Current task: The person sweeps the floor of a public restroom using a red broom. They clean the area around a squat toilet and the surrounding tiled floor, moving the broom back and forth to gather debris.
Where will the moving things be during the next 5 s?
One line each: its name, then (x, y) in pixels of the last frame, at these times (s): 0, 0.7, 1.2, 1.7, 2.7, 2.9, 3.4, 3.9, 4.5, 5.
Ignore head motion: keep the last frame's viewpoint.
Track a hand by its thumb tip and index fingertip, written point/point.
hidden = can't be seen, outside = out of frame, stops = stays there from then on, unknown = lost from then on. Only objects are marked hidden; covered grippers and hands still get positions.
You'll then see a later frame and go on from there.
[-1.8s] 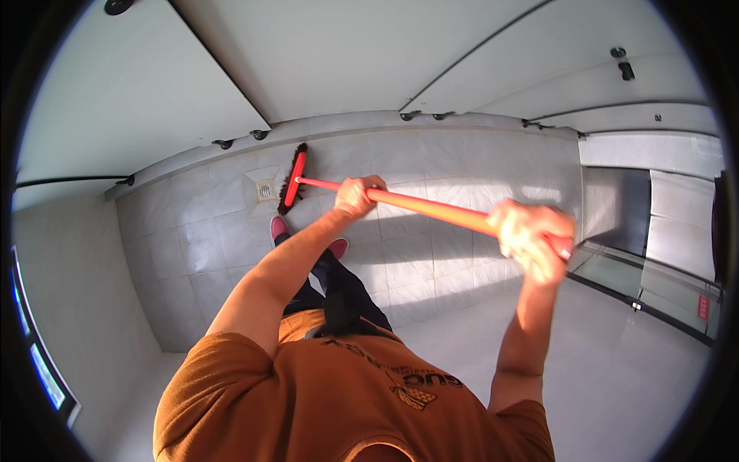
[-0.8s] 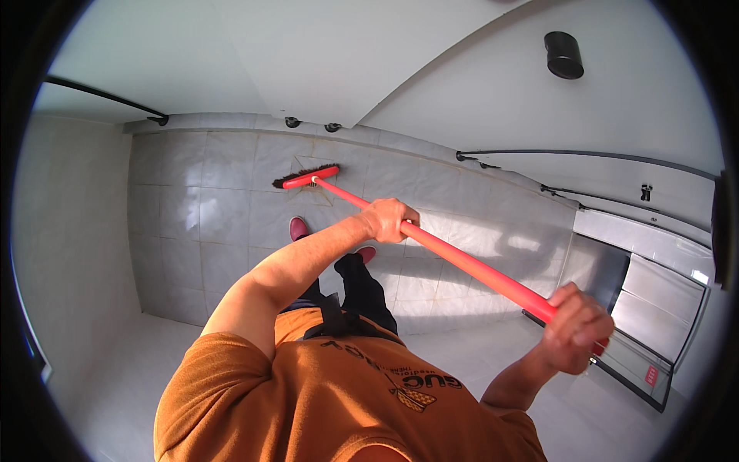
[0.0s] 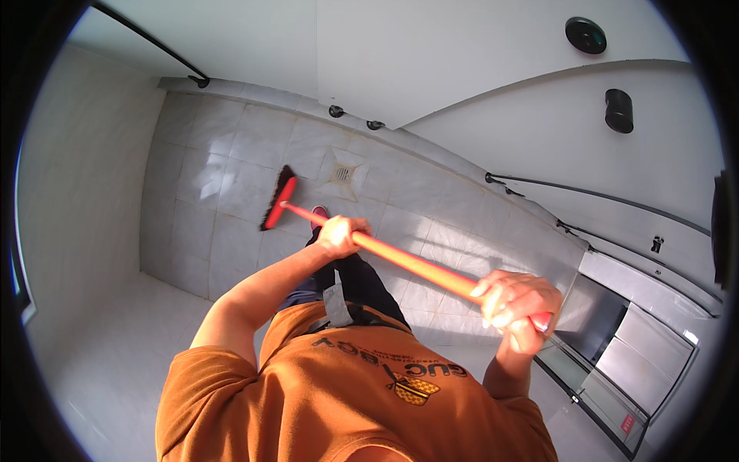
red broom: (367, 241) (423, 267) (254, 258) (198, 189) (158, 171) (194, 136) (154, 110) (247, 130) (380, 261) (396, 328)
left hand: (364, 242)/(368, 233) (406, 258)/(414, 251) (260, 243)/(262, 240) (258, 188)/(256, 179) (194, 174)/(193, 169) (249, 150)/(247, 143) (190, 120)/(191, 114) (295, 164)/(297, 160) (377, 260)/(385, 258) (371, 303)/(384, 306)
right hand: (509, 312)/(505, 321) (556, 344)/(556, 351) (346, 294)/(336, 301) (96, 285)/(129, 296) (151, 168)/(133, 176) (127, 124)/(104, 137) (144, 94)/(125, 101) (157, 126)/(132, 122) (461, 459)/outside outside

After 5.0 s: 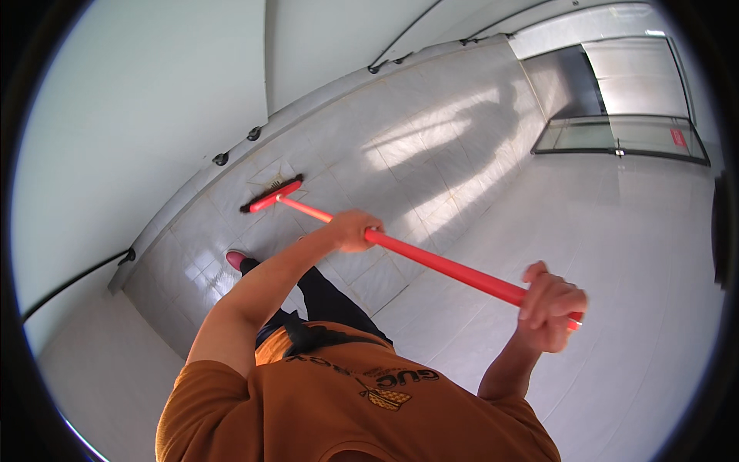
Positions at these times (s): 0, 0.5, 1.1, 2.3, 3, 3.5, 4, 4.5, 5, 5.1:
red broom: (385, 240) (373, 255) (393, 252) (168, 312) (126, 317) (131, 261) (69, 197) (69, 159) (72, 154) (72, 142)
white stall door with black knob: (104, 162) (104, 162) (104, 162) (52, 211) (87, 123) hidden hidden hidden hidden hidden
left hand: (367, 240)/(377, 231) (364, 251)/(369, 247) (392, 243)/(393, 236) (73, 215)/(64, 227) (105, 256)/(98, 208) (168, 222)/(168, 215) (100, 179)/(100, 175) (109, 146)/(110, 141) (115, 145)/(116, 141) (114, 133)/(115, 130)
right hand: (541, 306)/(546, 316) (503, 306)/(496, 303) (479, 312)/(467, 323) (309, 372)/(306, 371) unknown

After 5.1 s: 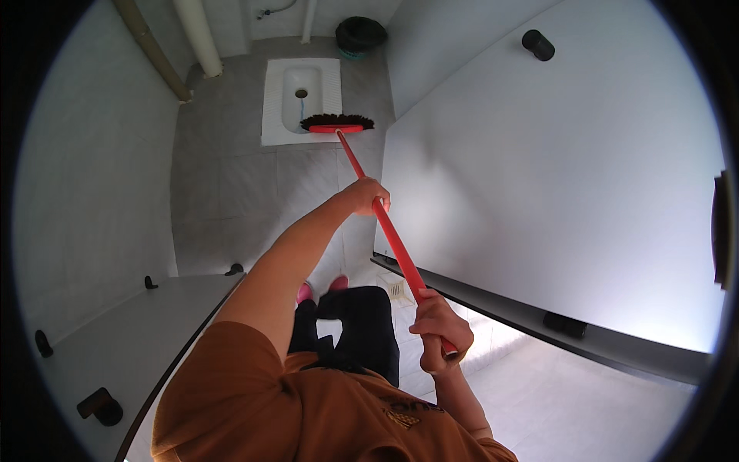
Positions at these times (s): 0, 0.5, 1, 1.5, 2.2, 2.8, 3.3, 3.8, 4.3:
red broom: (383, 218) (367, 111) (376, 17) (361, 21) outside outside outside outside outside
left hand: (378, 213)/(385, 213) (369, 143)/(374, 136) (375, 85)/(384, 80) (361, 66)/(365, 62) (327, 21)/(327, 15) (322, 26)/(326, 22) (323, 28)/(326, 25) (346, 11)/(350, 7) (363, 10)/(364, 6)
right hand: (431, 328)/(421, 330) (419, 139)/(411, 136) outside outside outside outside outside unknown

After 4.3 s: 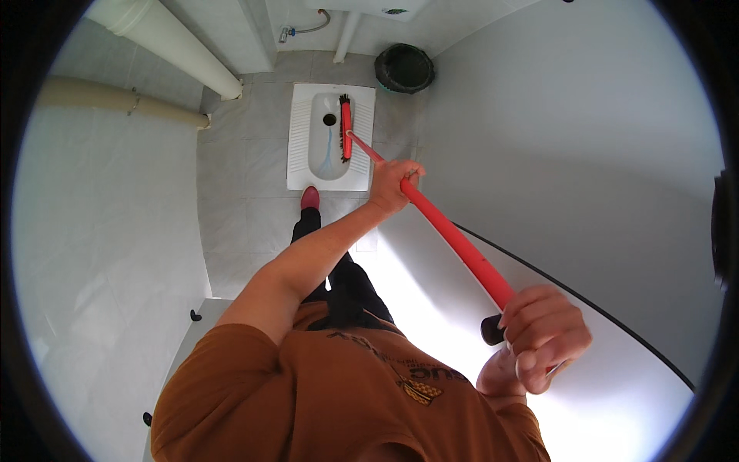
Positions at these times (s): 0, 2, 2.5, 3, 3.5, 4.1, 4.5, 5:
red broom: (416, 196) (432, 142) (403, 136) (399, 137) (393, 126) (391, 135) (387, 131) (384, 127)
left hand: (412, 175)/(415, 173) (420, 163)/(429, 155) (397, 156)/(397, 150) (390, 157)/(392, 150) (387, 150)/(390, 144) (389, 157)/(390, 150) (389, 147)/(391, 142) (389, 134)/(391, 131)
right hand: (520, 339)/(518, 352) (572, 155)/(567, 141) (519, 123)/(502, 113) (504, 137)/(488, 126) (489, 123)/(472, 109) (497, 132)/(485, 120) (472, 150)/(454, 139) (453, 169)/(434, 158)

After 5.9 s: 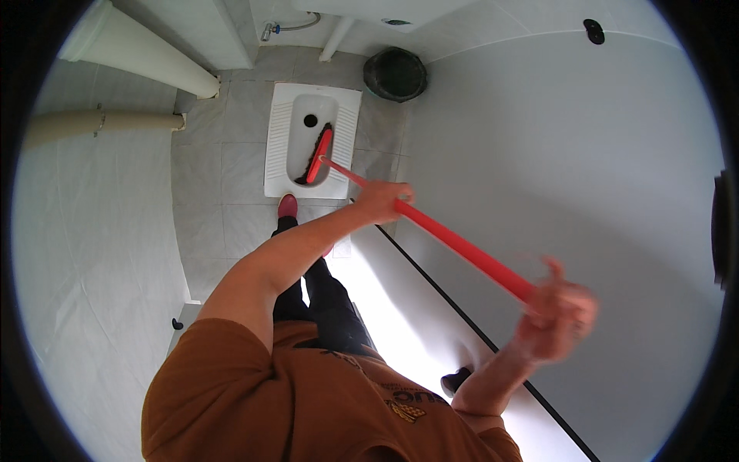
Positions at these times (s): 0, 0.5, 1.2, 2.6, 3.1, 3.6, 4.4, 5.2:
red broom: (411, 213) (426, 220) (451, 223) (437, 277) (450, 279) (467, 286) (437, 294) (410, 300)
left hand: (405, 213)/(406, 204) (410, 217)/(419, 209) (436, 214)/(441, 205) (426, 251)/(431, 243) (426, 254)/(437, 247) (457, 249)/(461, 246) (418, 263)/(424, 257) (398, 254)/(402, 250)
right hand: (572, 302)/(567, 295) (598, 298)/(605, 282) (606, 336)/(622, 313) (554, 385)/(552, 386) (555, 372)/(556, 374) (506, 428)/(508, 424) (520, 397)/(512, 400) (524, 417)/(512, 424)

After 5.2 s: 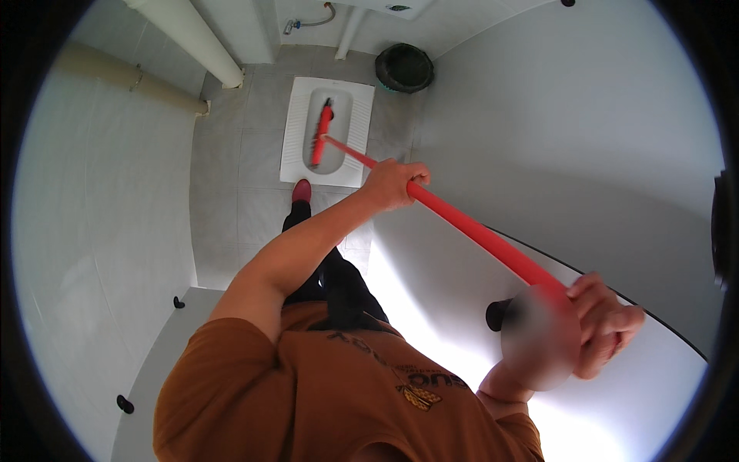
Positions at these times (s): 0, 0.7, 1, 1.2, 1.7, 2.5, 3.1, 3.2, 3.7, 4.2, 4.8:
red broom: (423, 195) (400, 203) (340, 243) (392, 222) (409, 224) (381, 126) (405, 79) (403, 82) (415, 89) (423, 83) (429, 94)
left hand: (410, 190)/(414, 182) (384, 185)/(387, 180) (322, 221)/(323, 219) (374, 196)/(375, 190) (396, 196)/(401, 194) (379, 145)/(380, 140) (373, 89)/(390, 78) (388, 23)/(406, 4) outside outside outside
right hand: (596, 310)/(585, 321) (580, 294)/(573, 303) (463, 254)/(454, 257) (518, 285)/(513, 299) (560, 303)/(562, 318) (458, 157)/(447, 142) (484, 131)/(474, 125) (493, 134)/(485, 129) (484, 145)/(477, 137) stops

